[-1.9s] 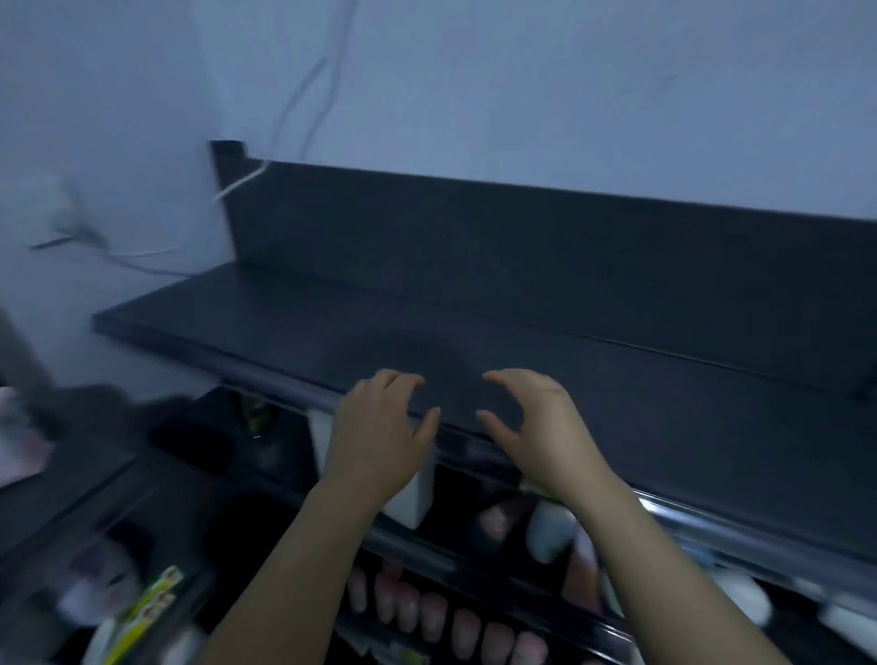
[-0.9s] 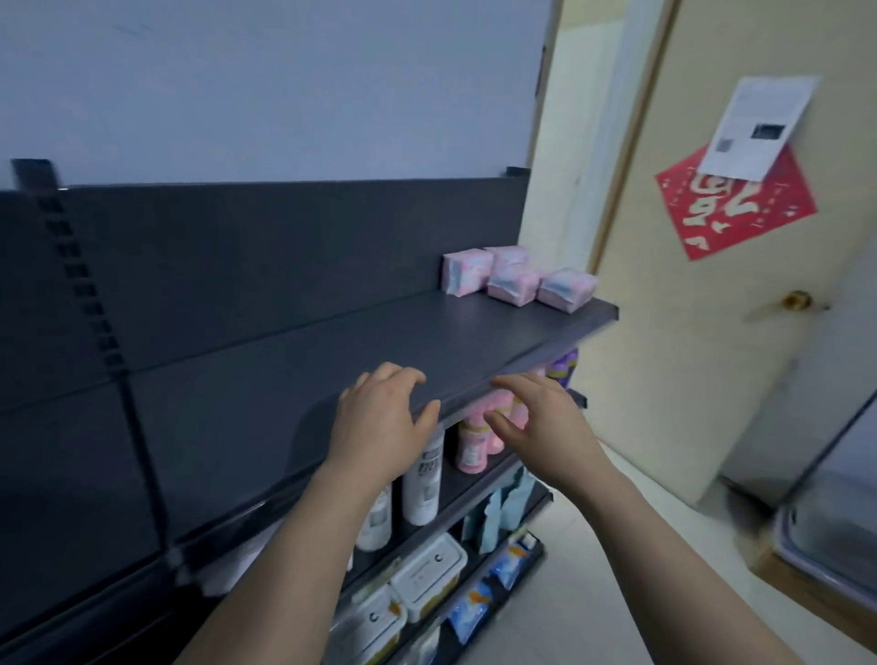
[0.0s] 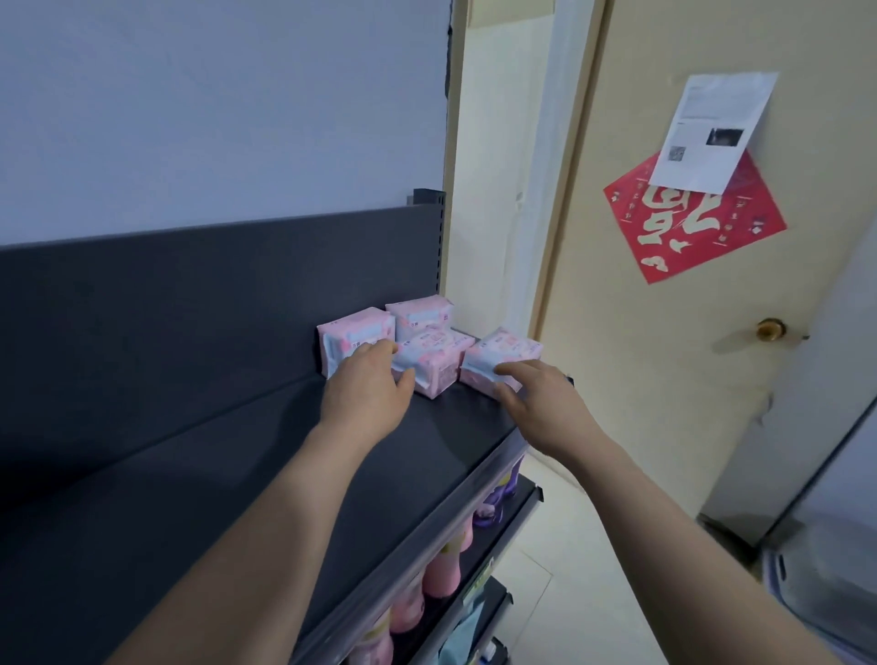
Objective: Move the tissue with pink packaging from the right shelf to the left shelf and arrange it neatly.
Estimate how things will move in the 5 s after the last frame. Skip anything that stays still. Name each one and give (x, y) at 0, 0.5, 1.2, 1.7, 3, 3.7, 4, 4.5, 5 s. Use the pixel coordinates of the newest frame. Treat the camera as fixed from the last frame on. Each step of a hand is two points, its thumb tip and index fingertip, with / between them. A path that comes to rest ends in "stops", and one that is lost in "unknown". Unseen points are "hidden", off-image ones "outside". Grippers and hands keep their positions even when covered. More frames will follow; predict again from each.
pink tissue pack: (433, 361) (437, 367) (408, 365) (333, 405) hidden hidden hidden hidden hidden
pink tissue pack: (499, 361) (499, 361) (496, 374) (450, 406) hidden hidden hidden hidden hidden
left hand: (407, 364)/(394, 346) (438, 348)/(398, 349) (420, 374)/(378, 340) (345, 416)/(296, 382) unknown
right hand: (499, 381)/(496, 369) (511, 326)/(504, 314) (486, 365)/(476, 335) (435, 402)/(418, 360) unknown

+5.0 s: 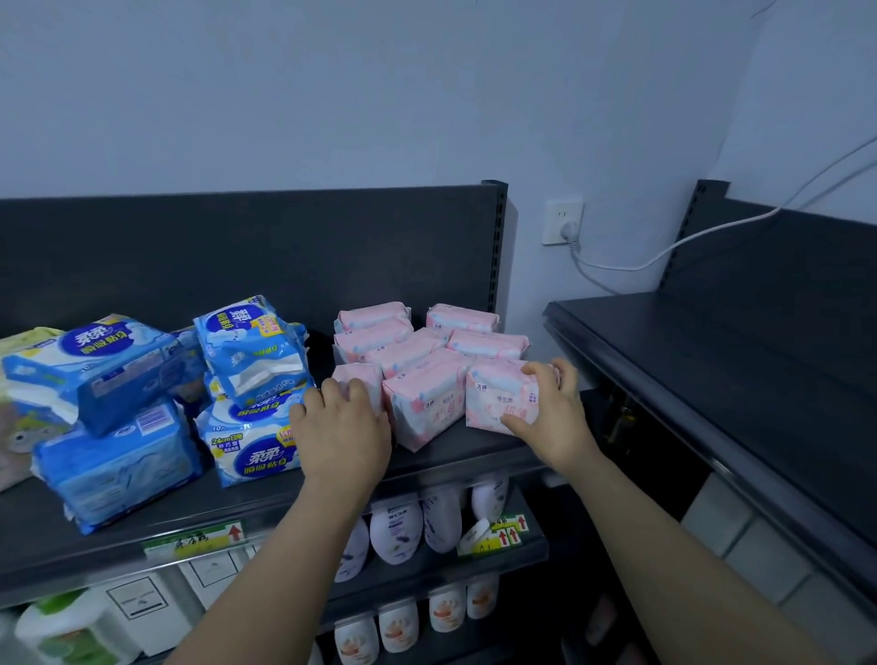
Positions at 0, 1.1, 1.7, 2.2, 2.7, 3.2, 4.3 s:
left hand: (373, 426)/(345, 412) outside unknown
right hand: (503, 419)/(522, 372) outside unknown

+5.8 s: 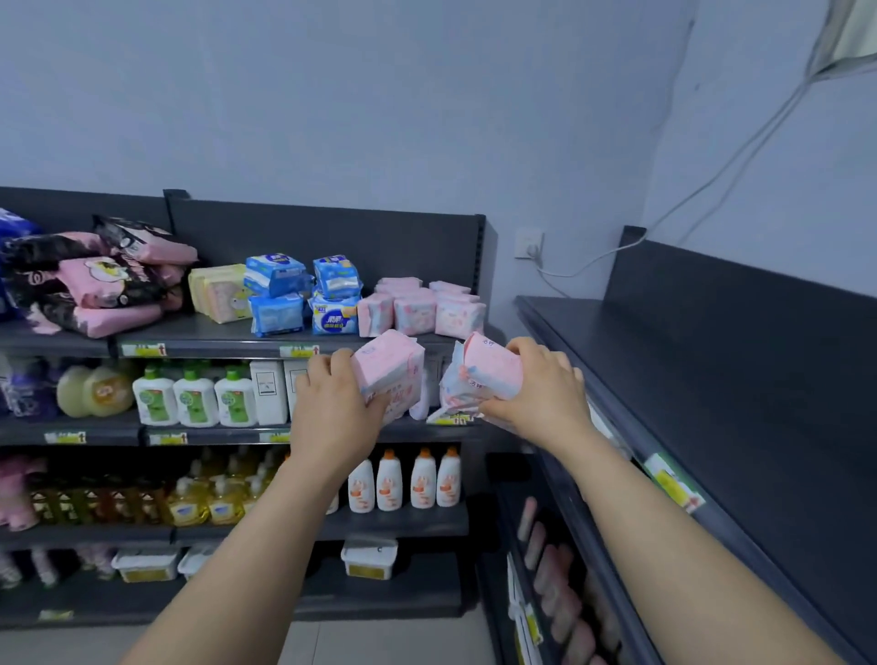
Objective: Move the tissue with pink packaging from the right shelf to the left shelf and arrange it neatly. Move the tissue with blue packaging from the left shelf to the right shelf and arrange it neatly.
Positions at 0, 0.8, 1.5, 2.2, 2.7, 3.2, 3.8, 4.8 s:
pink tissue pack: (388, 373) (393, 266) stops
pink tissue pack: (482, 374) (453, 276) stops
left hand: (382, 393)/(347, 356) (388, 272)/(371, 257) (401, 263)/(387, 256) (405, 266)/(393, 257) (404, 282)/(399, 282) (327, 306)/(314, 307) (152, 303)/(134, 297) outside
right hand: (479, 400)/(505, 354) (443, 283)/(463, 260) (442, 269)/(456, 255) (439, 266)/(450, 252) (433, 291)/(442, 277) (355, 305)/(359, 297) (203, 302)/(204, 283) outside/(2, 230)

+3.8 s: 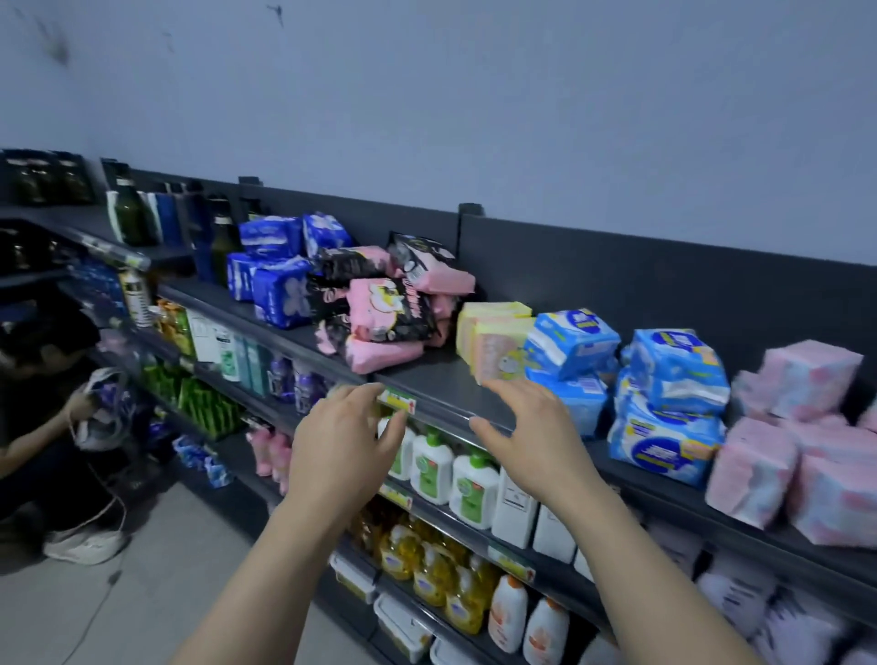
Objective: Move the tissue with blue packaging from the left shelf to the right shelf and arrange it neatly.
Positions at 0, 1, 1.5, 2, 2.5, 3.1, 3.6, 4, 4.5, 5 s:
dark blue flower-print tissue pack: (271, 234) (271, 234) (271, 234) (269, 232) (259, 221) (264, 197) (338, 187) (428, 234) (591, 418) outside
dark blue flower-print tissue pack: (325, 233) (325, 233) (325, 233) (320, 237) (326, 245) (347, 209) (401, 203) (485, 285) outside hidden
left hand: (402, 403)/(384, 380) (233, 261)/(222, 249) (246, 223)/(231, 232) (263, 216)/(256, 239) (252, 222)/(234, 219) (261, 197)/(250, 188) (328, 187)/(323, 175) (413, 229)/(415, 208) (571, 397)/(582, 343) outside
right hand: (470, 412)/(478, 373) (299, 264)/(307, 248) (314, 224)/(321, 212) (315, 217)/(333, 204) (305, 239)/(337, 223) (337, 202)/(360, 191) (390, 193)/(416, 174) (467, 270)/(523, 244) outside unknown

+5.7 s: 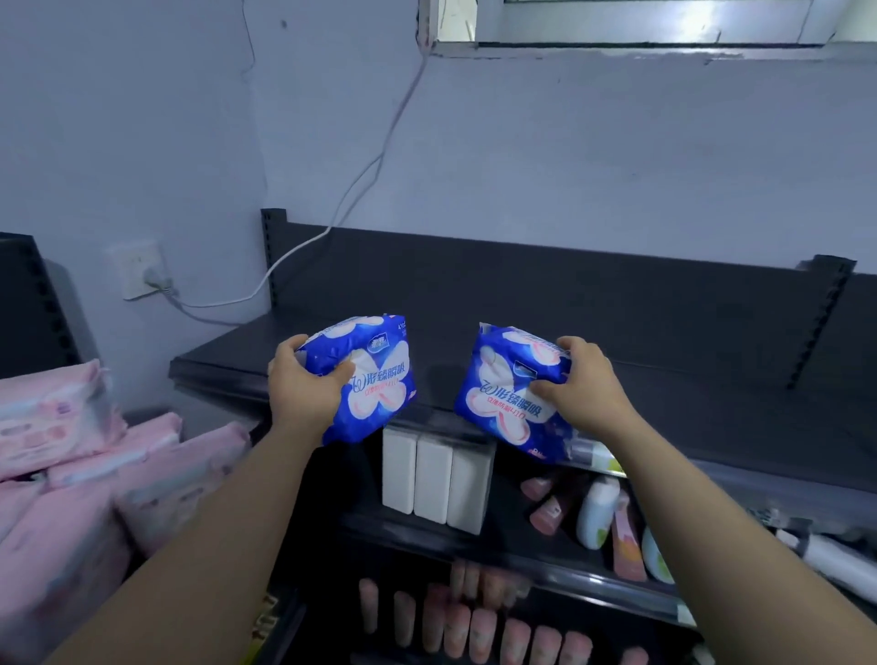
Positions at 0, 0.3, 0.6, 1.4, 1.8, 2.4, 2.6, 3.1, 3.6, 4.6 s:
dark blue flower-print tissue pack: (359, 376) (373, 351) (383, 338) (414, 319) (412, 319) (415, 296) stops
dark blue flower-print tissue pack: (518, 389) (501, 347) (483, 336) (484, 330) (482, 330) (405, 320) (405, 321) (399, 321) (397, 321) (425, 319)
left hand: (347, 361)/(308, 338) (367, 334)/(338, 317) (377, 325)/(356, 305) (401, 314)/(391, 294) (393, 308)/(377, 293) (386, 303)/(385, 311) (380, 302)/(382, 310) (373, 299)/(380, 316) (366, 290)/(374, 315) (368, 385)/(345, 385)
right hand: (531, 383)/(557, 344) (510, 342)/(529, 309) (490, 333)/(507, 301) (496, 335)/(503, 304) (493, 336)/(499, 304) (411, 326)/(437, 286) (417, 314)/(435, 306) (410, 313)/(425, 314) (406, 310)/(422, 311) (400, 380)/(389, 356)

